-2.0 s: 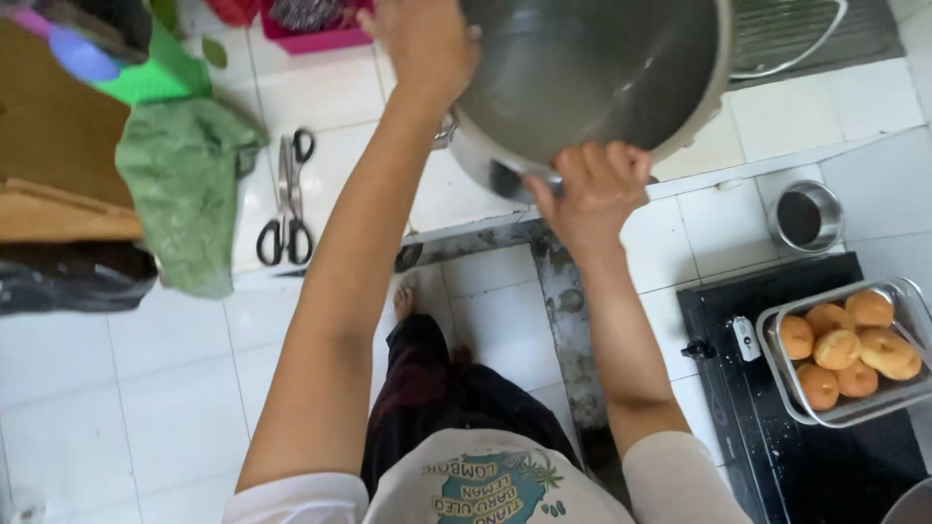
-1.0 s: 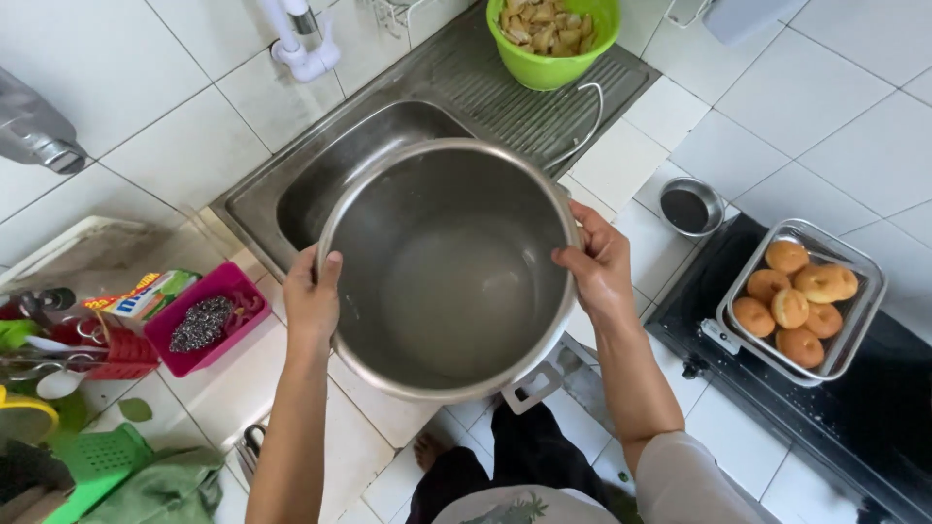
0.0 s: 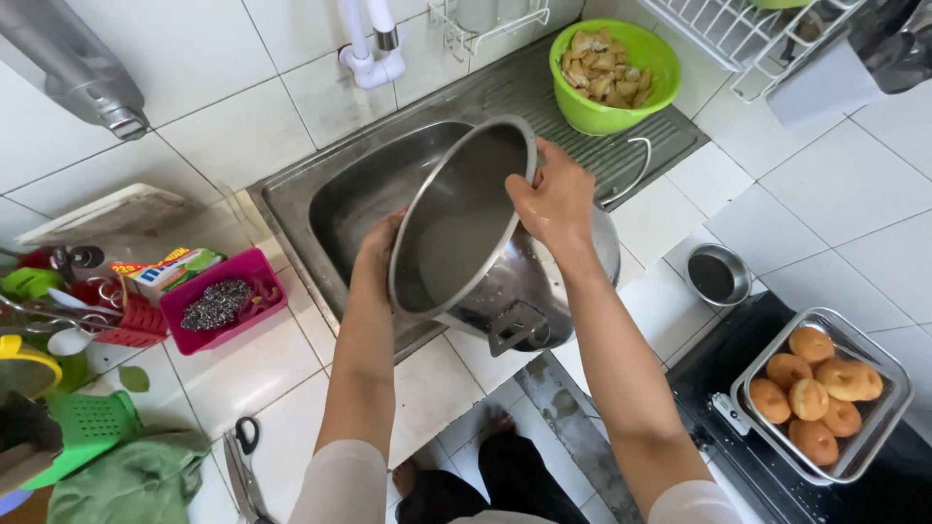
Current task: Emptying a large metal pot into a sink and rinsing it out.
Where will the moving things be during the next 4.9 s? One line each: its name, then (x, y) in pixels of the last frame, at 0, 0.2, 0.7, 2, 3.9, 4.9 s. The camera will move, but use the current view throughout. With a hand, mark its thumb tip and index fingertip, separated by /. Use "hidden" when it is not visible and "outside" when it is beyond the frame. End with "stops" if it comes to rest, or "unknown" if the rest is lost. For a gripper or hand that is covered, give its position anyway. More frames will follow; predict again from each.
large stainless steel pot: (502, 236) (501, 233) (495, 234) (499, 226) (512, 167) (514, 181)
right hand: (521, 183)/(531, 142) (508, 168)/(523, 134) (475, 155)/(491, 128) (470, 143)/(479, 123) (535, 121)/(531, 114) (483, 131)/(487, 63)

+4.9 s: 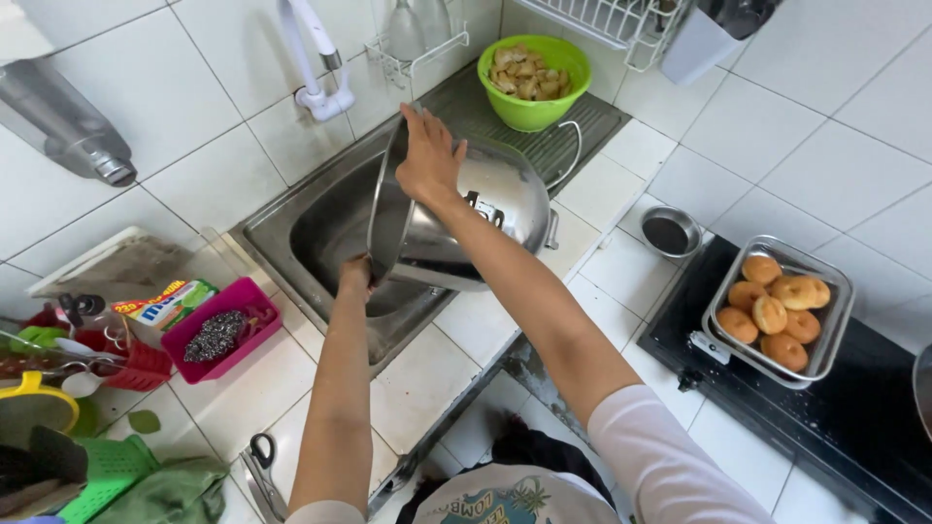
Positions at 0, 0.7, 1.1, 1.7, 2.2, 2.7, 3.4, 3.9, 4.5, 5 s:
large stainless steel pot: (459, 207) (416, 226) (402, 229) (394, 236) (397, 229) (394, 222) (391, 213) (401, 207) stops
left hand: (371, 254)/(376, 256) (346, 292)/(342, 283) (345, 292)/(342, 287) (355, 304)/(344, 294) (372, 303)/(361, 296) (385, 290)/(388, 295) (329, 178)/(325, 188) (359, 212)/(346, 210) (395, 209)/(380, 204) (370, 199)/(361, 193)
right hand: (415, 166)/(405, 107) (400, 213)/(370, 156) (385, 230)/(344, 181) (384, 239)/(345, 194) (393, 234)/(352, 200) (403, 198)/(367, 174) (415, 222)/(409, 190) (428, 180)/(426, 179) (444, 345)/(476, 317) (426, 371)/(454, 339)

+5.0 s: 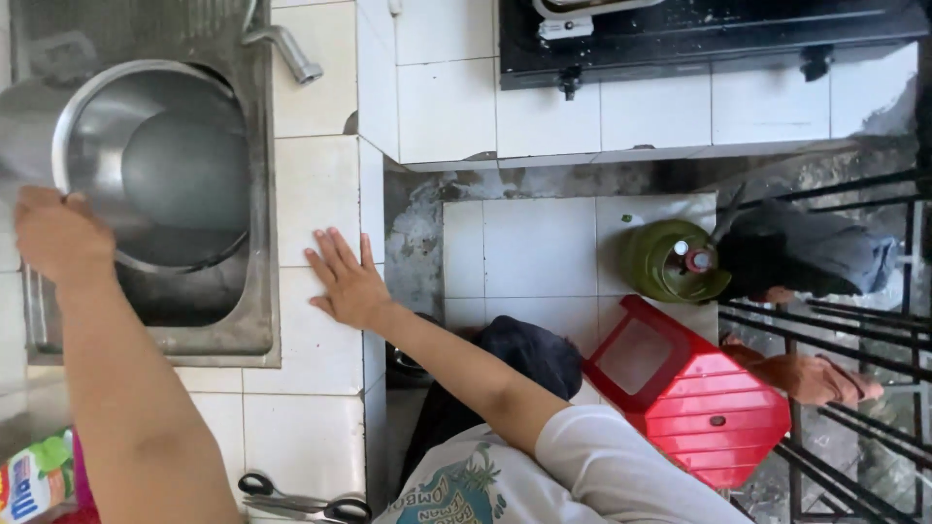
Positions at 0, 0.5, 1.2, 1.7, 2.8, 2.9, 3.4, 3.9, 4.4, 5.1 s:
large stainless steel pot: (128, 166) (127, 163) (127, 162) (126, 162) (113, 156) (111, 151) (125, 159) (122, 168) (129, 181) (129, 198)
left hand: (75, 197)/(54, 201) (82, 230)/(54, 222) (88, 231)/(79, 238) (95, 237)/(83, 233) (35, 230)/(26, 230) (49, 236)/(39, 227) (52, 222)/(30, 225) (55, 213)/(43, 220) (29, 220)/(9, 214) (44, 253)/(18, 240)
right hand: (307, 299)/(304, 249) (310, 298)/(306, 251) (312, 299)/(305, 257) (312, 300)/(305, 259) (314, 302)/(309, 259) (321, 298)/(305, 259) (306, 283)/(267, 241) (311, 280)/(265, 236) (319, 272)/(285, 229) (328, 300)/(289, 234)

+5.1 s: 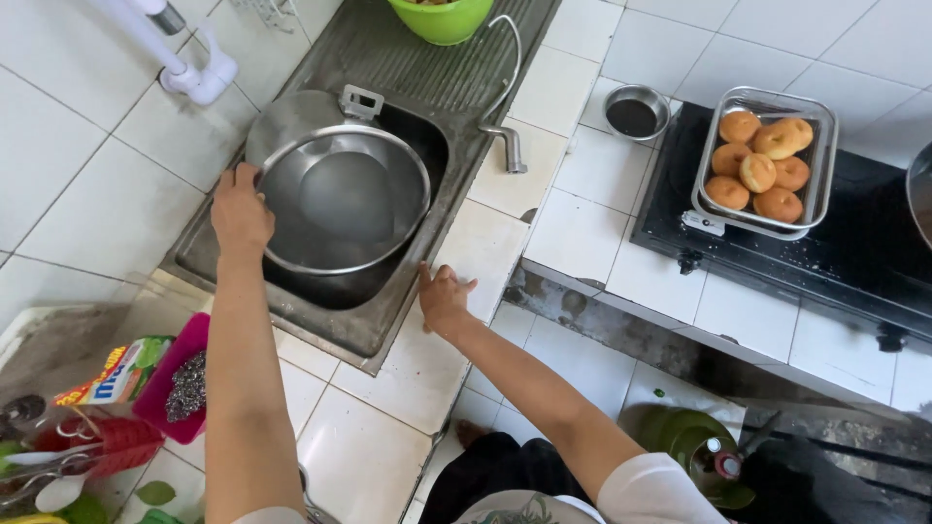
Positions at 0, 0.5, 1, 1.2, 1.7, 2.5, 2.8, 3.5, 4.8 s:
large stainless steel pot: (338, 185) (332, 190) (333, 193) (330, 195) (328, 200) stops
left hand: (258, 193)/(252, 176) (250, 220)/(245, 207) (260, 229)/(255, 215) (286, 207)/(272, 185) (294, 205)/(299, 191) (319, 206)/(322, 198) (323, 206)/(324, 198) (308, 216)/(310, 208) (324, 244)/(325, 226)

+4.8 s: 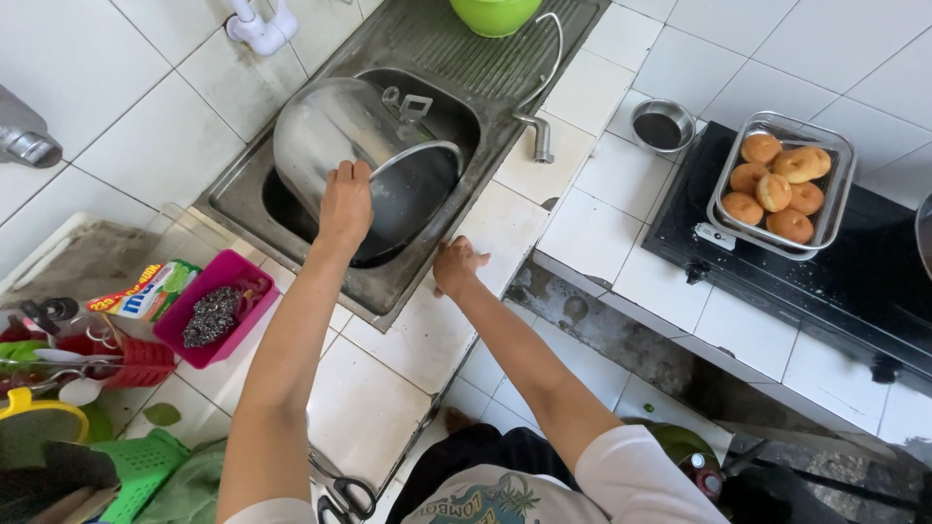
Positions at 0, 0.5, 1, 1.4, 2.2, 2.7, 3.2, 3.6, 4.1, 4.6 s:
large stainless steel pot: (364, 164) (365, 163) (365, 161) (366, 161) (361, 159) (361, 164) (350, 166) (355, 158) (350, 153) (345, 159)
left hand: (358, 202)/(363, 185) (358, 204)/(364, 188) (355, 206)/(364, 188) (354, 199)/(357, 180) (346, 197)/(345, 182) (335, 188)/(336, 174) (328, 180)/(334, 164) (344, 164)/(344, 157) stops
right hand: (434, 294)/(444, 245) (434, 294)/(444, 245) (429, 291)/(440, 244) (444, 271)/(443, 250) (432, 300)/(440, 271) stops

